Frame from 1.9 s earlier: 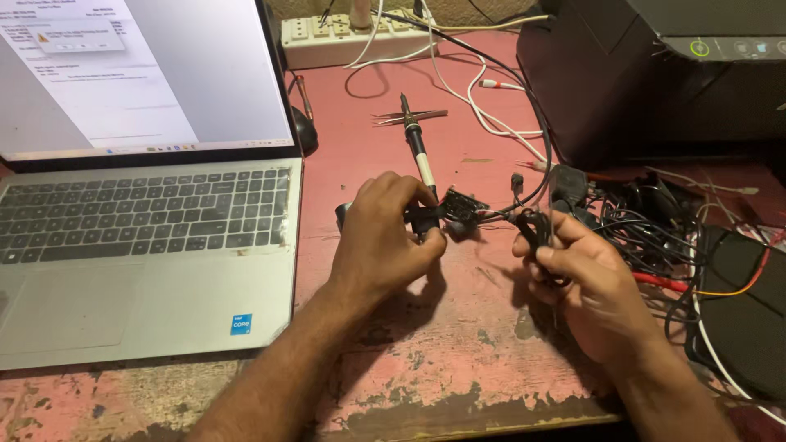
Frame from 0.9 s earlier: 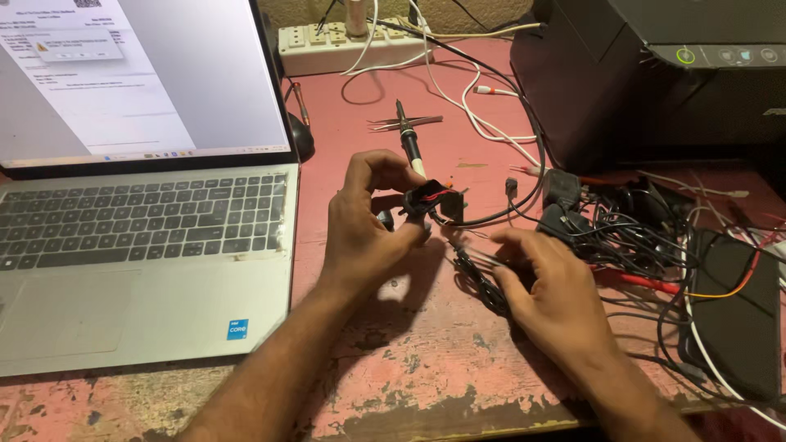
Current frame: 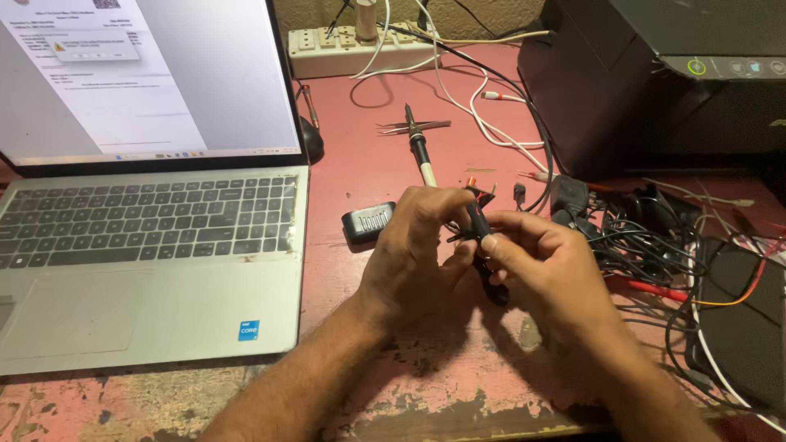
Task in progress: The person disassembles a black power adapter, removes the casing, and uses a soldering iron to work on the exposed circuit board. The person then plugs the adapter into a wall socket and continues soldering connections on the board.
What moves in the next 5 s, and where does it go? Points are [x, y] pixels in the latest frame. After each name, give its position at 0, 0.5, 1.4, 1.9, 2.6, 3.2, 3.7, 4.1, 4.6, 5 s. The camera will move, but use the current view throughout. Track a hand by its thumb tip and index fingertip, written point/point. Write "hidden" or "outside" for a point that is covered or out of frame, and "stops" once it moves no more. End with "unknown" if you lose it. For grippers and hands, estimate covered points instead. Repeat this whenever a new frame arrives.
opened black power adapter with circuit board and cord: [478, 215] [487, 195] [334, 44] [309, 21] [343, 86] [331, 60] [320, 35] [322, 41] [336, 50] [333, 47]
left hand: [467, 242]/[464, 196] [472, 257]/[425, 171] [372, 119]/[375, 122] [346, 88]/[351, 94] [346, 83]/[350, 88] [345, 83]/[350, 84] [342, 106]/[353, 101] [335, 112]/[335, 105] [340, 109]/[347, 103] [341, 108]/[353, 102]
right hand: [488, 241]/[475, 224] [538, 204]/[499, 199] [344, 40]/[350, 37] [312, 32]/[329, 24] [321, 11]/[326, 20] [319, 34]/[311, 21] outside [301, 9]/outside unknown

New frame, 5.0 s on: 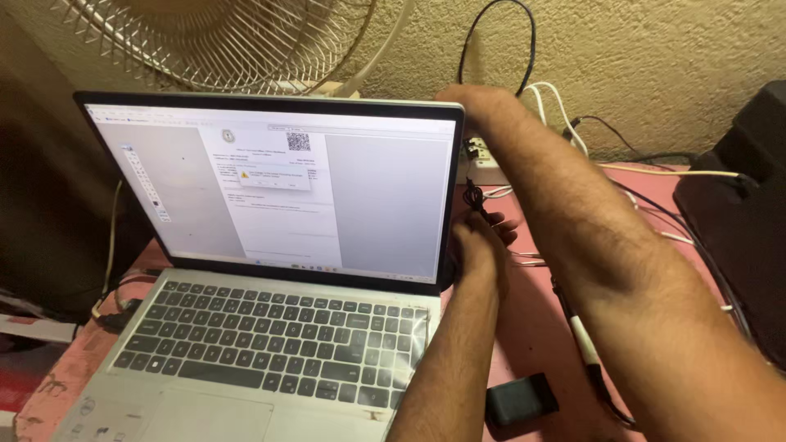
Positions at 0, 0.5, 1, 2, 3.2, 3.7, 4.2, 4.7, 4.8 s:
opened black power adapter with circuit board and cord: [472, 151] [470, 153] [470, 151] hidden [655, 325] outside outside outside outside
left hand: [473, 215]/[484, 207] [473, 216]/[481, 207] [480, 203]/[478, 194] [483, 178]/[470, 171] [566, 324]/[547, 313] outside outside outside outside

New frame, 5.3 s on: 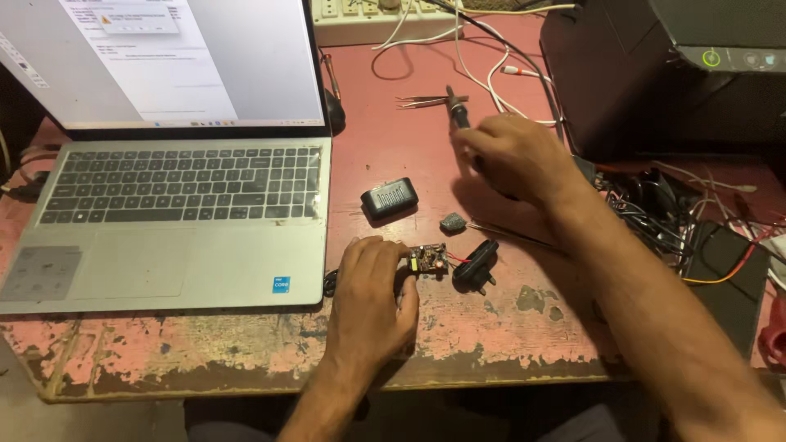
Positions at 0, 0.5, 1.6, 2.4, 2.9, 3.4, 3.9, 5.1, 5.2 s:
opened black power adapter with circuit board and cord: [429, 259] [434, 255] [436, 260] [429, 244] [429, 245] [429, 247] [430, 247] [428, 238] [429, 237]
soldering iron with white and black handle: [465, 133] [595, 195] [586, 229] [562, 286] [559, 282] [558, 283] [559, 281] stops
left hand: [409, 281]/[403, 249] [428, 268]/[412, 235] [433, 282]/[413, 238] [426, 264]/[386, 194] [426, 265]/[386, 192] [426, 267]/[390, 195] [425, 267]/[391, 198] [429, 260]/[419, 229] [427, 253]/[416, 232]
right hand: [465, 151]/[461, 142] [581, 204]/[596, 179] [573, 220]/[578, 204] [517, 268]/[536, 254] [515, 262]/[532, 246] [515, 265]/[530, 249] [514, 262]/[532, 247] [514, 260]/[523, 242] [514, 260]/[523, 244]

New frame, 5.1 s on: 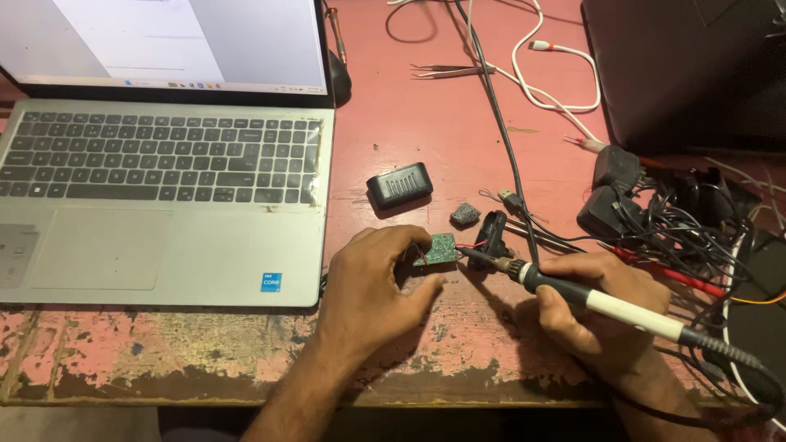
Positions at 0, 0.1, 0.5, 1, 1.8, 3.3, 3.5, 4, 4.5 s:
opened black power adapter with circuit board and cord: [440, 249] [441, 249] [440, 250] [438, 249] [441, 250] [452, 233] [452, 232] [445, 240] [448, 243]
soldering iron with white and black handle: [587, 297] [588, 299] [594, 304] [590, 295] [589, 292] [590, 252] [587, 256] [580, 268] [581, 267]
left hand: [440, 276]/[429, 238] [438, 268]/[426, 241] [430, 264]/[423, 246] [431, 266]/[425, 250] [430, 266]/[424, 247] [445, 250]/[439, 230] [446, 251]/[438, 226] [439, 258]/[441, 223] [443, 258]/[443, 225]
right hand: [542, 282]/[554, 262] [542, 282]/[555, 264] [545, 285]/[562, 265] [541, 278]/[557, 263] [544, 277]/[551, 259] [547, 243]/[553, 233] [544, 248]/[552, 234] [537, 258]/[544, 242] [539, 257]/[547, 246]

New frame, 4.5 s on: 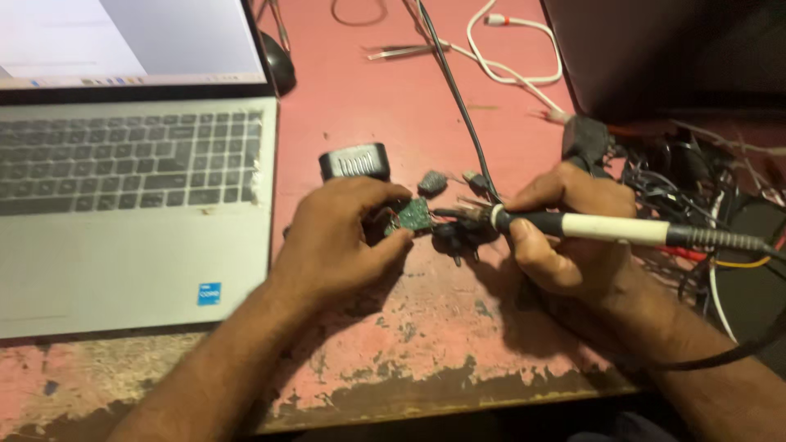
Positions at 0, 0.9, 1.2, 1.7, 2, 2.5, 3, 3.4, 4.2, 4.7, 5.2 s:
opened black power adapter with circuit board and cord: [413, 217] [410, 218] [414, 219] [414, 217] [406, 214] [397, 216] [395, 219] stops
soldering iron with white and black handle: [565, 225] [558, 232] [561, 223] [559, 233] [558, 233] [566, 234] [567, 217] [571, 197] [573, 195] [572, 195] [619, 142]
right hand: [516, 219]/[524, 207] [514, 222]/[521, 207] [518, 216]/[523, 202] [512, 224]/[519, 205] [514, 223]/[515, 196] [514, 222]/[527, 207] [514, 209]/[524, 204] [515, 194]/[528, 200] [520, 187]/[533, 199] [520, 187]/[533, 201] [615, 118]/[612, 140]

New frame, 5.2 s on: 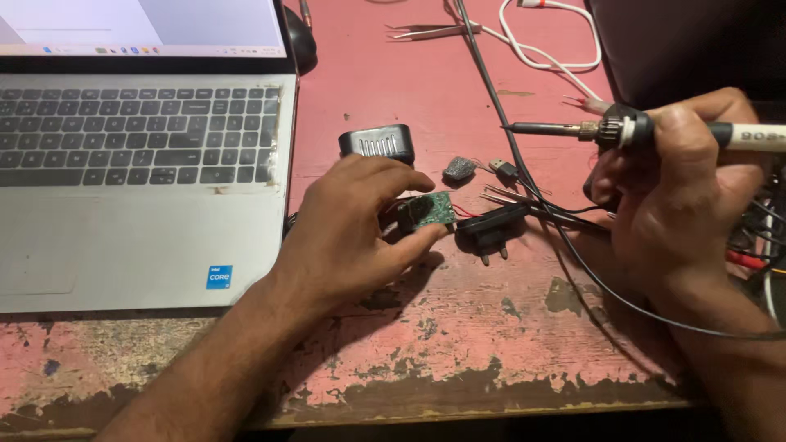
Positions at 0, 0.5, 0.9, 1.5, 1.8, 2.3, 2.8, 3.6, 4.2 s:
soldering iron with white and black handle: [675, 133] [699, 123] [698, 122] [627, 166] [595, 180] [607, 196] [576, 206] [653, 170] [618, 167]
short piece of solder wire: [486, 169] [492, 172] [478, 179] [450, 192] [468, 196] [483, 201] [465, 217] [440, 224] [429, 221]
left hand: [439, 230]/[423, 191] [472, 163]/[470, 155] [405, 128]/[392, 127] [419, 214]/[451, 200] [412, 214]/[432, 208] [440, 235]/[452, 208] [434, 239]/[435, 221] [446, 220]/[434, 204] [435, 211]/[427, 207]
right hand: [674, 105]/[667, 131] [695, 104]/[683, 134] [696, 101]/[673, 123] [582, 176]/[571, 119] [520, 194]/[532, 158] [514, 203]/[541, 168] [497, 213]/[522, 172] [639, 169]/[621, 155] [579, 174]/[581, 167]

